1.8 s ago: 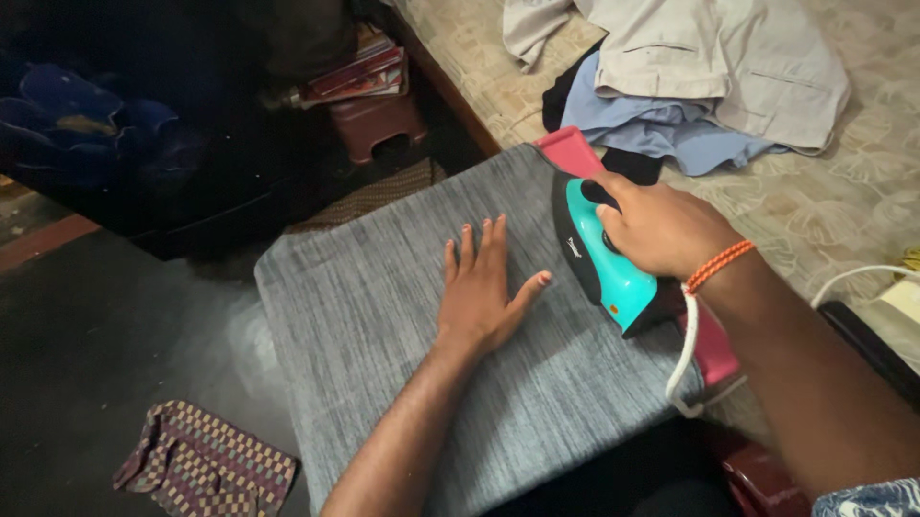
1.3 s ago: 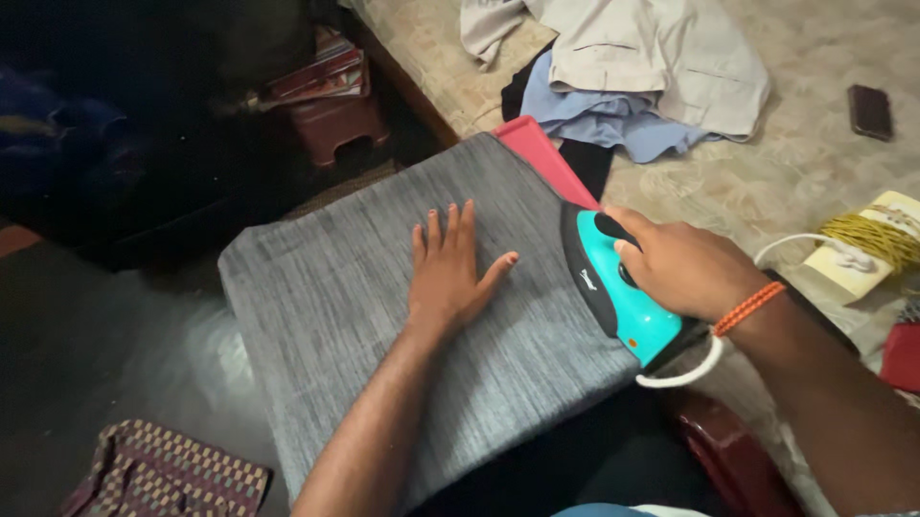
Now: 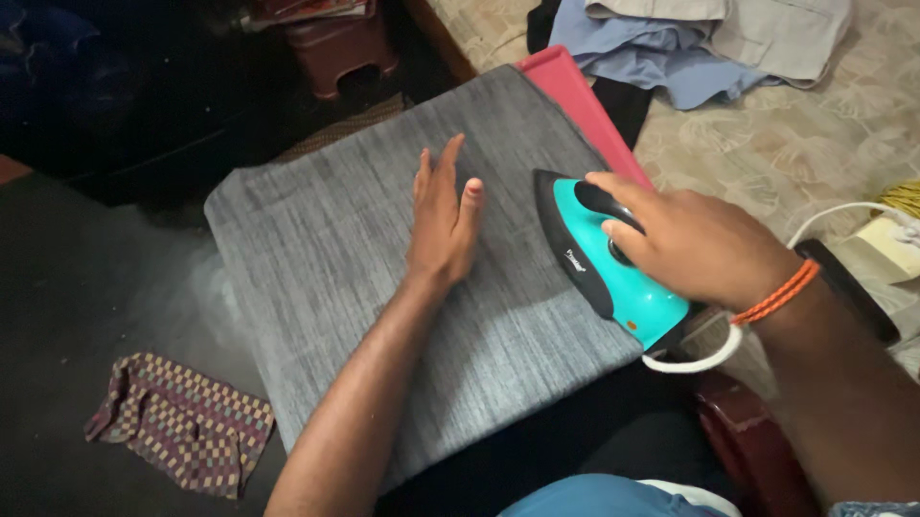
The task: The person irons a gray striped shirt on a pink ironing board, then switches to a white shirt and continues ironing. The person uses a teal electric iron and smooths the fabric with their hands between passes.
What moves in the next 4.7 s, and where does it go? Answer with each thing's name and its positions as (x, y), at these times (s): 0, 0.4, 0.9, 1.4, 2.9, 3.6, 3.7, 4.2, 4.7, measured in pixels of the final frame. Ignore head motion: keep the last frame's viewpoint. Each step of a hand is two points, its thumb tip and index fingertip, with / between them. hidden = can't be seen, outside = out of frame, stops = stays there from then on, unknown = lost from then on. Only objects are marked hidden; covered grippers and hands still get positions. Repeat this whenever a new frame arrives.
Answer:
teal electric iron: (604, 261) (561, 301) (547, 305) (432, 367) (553, 276) (490, 216) (472, 214) (501, 189) (686, 132)
left hand: (478, 183)/(456, 139) (411, 263)/(385, 212) (404, 307)/(365, 245) (335, 320)/(311, 242) (378, 324)/(333, 240) (399, 305)/(339, 248) stops
right hand: (612, 234)/(597, 177) (602, 304)/(543, 275) (582, 326)/(561, 289) (451, 372)/(422, 338) (552, 269)/(537, 235) (482, 201)/(466, 179) (467, 200)/(450, 181) (493, 164)/(477, 144) (706, 97)/(688, 69)

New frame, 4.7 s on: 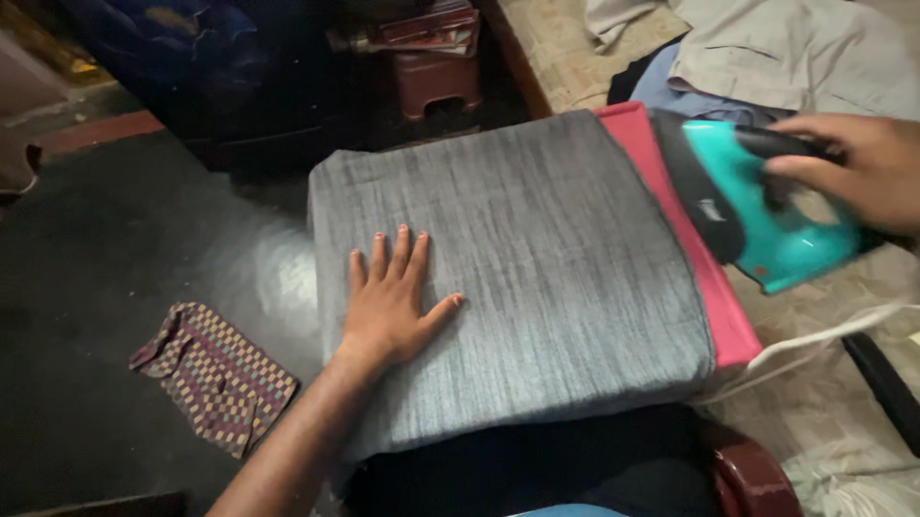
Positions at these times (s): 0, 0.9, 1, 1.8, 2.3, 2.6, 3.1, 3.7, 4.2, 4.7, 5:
teal electric iron: (755, 198) (876, 251) (875, 251) (848, 252) stops
gray striped shirt: (506, 280) (506, 280) (506, 280) (506, 280) (513, 291) (518, 300) (483, 288) (204, 346) outside outside outside
left hand: (458, 300)/(418, 232) (629, 391)/(625, 299) (627, 391)/(625, 299) (305, 366)/(277, 328) (321, 399)/(371, 407) (294, 407)/(310, 396) (173, 426)/(179, 430) outside outside outside outside
right hand: (779, 171)/(765, 144) (857, 270)/(902, 269) (858, 271)/(910, 270) (720, 400)/(759, 366) (690, 418)/(682, 399) (708, 418)/(703, 391) (729, 363)/(720, 330) (470, 209)/(468, 215) (272, 195)/(288, 205) (84, 294)/(144, 300) outside

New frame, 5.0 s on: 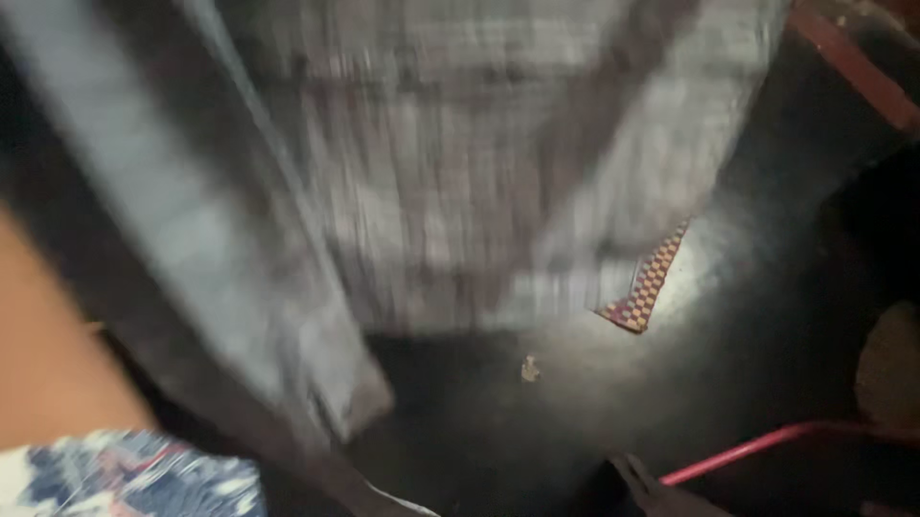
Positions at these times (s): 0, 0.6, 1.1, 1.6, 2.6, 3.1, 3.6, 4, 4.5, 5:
gray striped shirt: (431, 172) (358, 103) (358, 103) hidden hidden hidden hidden hidden hidden hidden
left hand: (159, 53)/(60, 5) (391, 256)/(339, 200) outside outside outside outside outside outside outside outside

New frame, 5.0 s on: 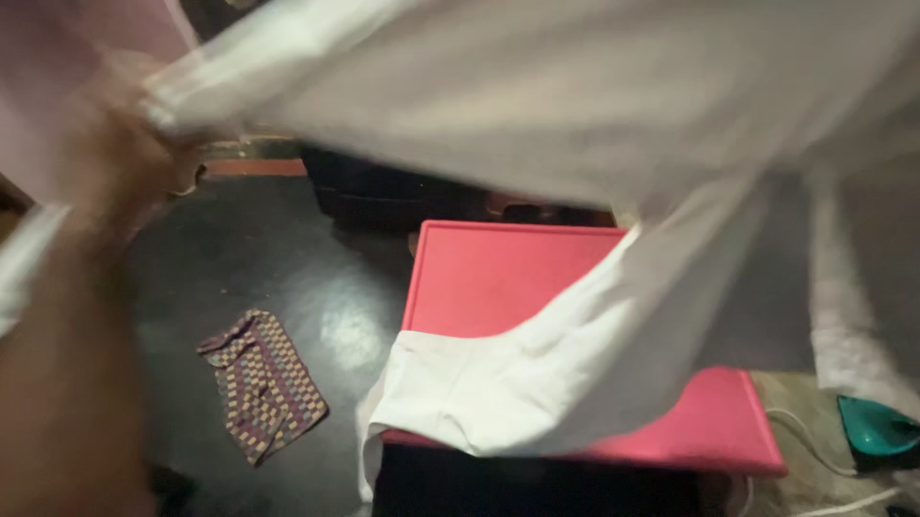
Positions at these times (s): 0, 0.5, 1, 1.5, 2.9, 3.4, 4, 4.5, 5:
white trousers: (618, 187) (618, 324) (623, 347) (597, 353) (597, 346) stops
left hand: (219, 154)/(206, 115) (379, 277)/(375, 264) (486, 386)/(470, 378) (441, 319)/(429, 315) (445, 256)/(446, 253) (488, 202)/(482, 197) (464, 284)/(454, 276) (465, 296)/(461, 265) (517, 400)/(501, 320)
right hand: (786, 80)/(788, 50) (764, 166)/(772, 144) (801, 330)/(838, 288) (760, 352)/(733, 356) (694, 323)/(696, 284) (740, 272)/(754, 266) (691, 349)/(711, 296) (651, 392)/(666, 332) (592, 331)/(609, 273)

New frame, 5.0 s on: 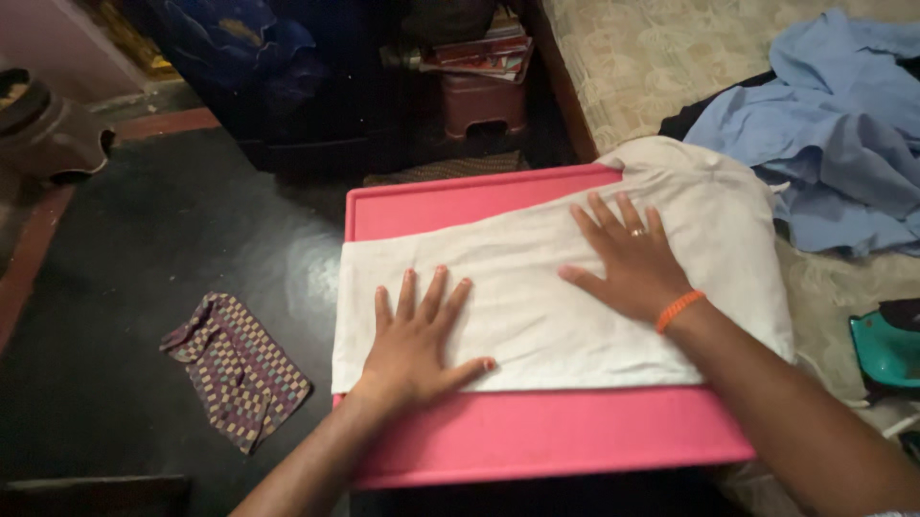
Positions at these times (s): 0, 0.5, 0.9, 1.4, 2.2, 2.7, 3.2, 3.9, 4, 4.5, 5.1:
teal electric iron: (888, 349) (888, 349) (888, 349) (888, 349) (888, 349) (888, 349) (888, 349) (888, 349) (888, 349) (888, 349) outside
left hand: (489, 367)/(462, 280) (562, 229)/(549, 202) (579, 211)/(563, 198) (617, 261)/(608, 213) (629, 269)/(615, 208) (611, 291)/(594, 214) (484, 318)/(459, 242) (478, 330)/(450, 247) (471, 343)/(449, 255) (459, 467)/(433, 362) (432, 479)/(405, 383)
right hand: (563, 276)/(577, 207) (585, 288)/(596, 225) (623, 322)/(647, 254) (624, 319)/(657, 248) (618, 323)/(645, 250) (622, 324)/(649, 255) (587, 303)/(611, 227) (609, 333)/(614, 259) (664, 360)/(669, 285) outside (918, 306)/outside

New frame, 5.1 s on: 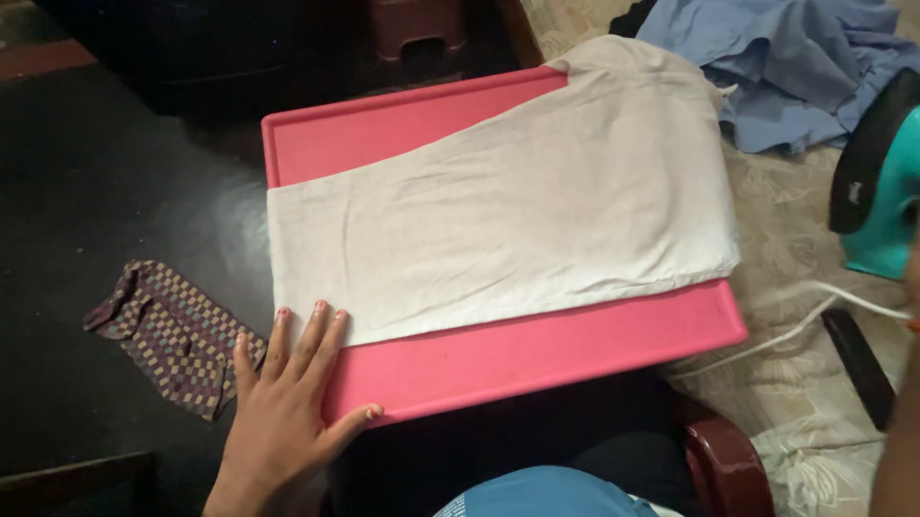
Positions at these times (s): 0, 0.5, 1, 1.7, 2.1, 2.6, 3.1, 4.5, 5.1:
teal electric iron: (884, 180) (589, 253) (529, 265) (430, 283) (535, 258) (456, 276) (496, 272) (478, 287) (418, 278)
left hand: (379, 407)/(337, 315) (367, 405)/(316, 325) (343, 317)/(311, 258) (277, 300)/(282, 236) (255, 304)/(274, 236) (287, 280)/(278, 251) (281, 283)/(281, 249) (279, 290)/(239, 248) (360, 374)/(325, 316)
right hand: (843, 181)/(887, 162) (589, 238)/(635, 212) (522, 247)/(575, 232) (397, 282)/(453, 250) (519, 246)/(565, 224) (443, 269)/(462, 234) (490, 263)/(508, 238) (499, 274)/(526, 243) (423, 265)/(419, 229)

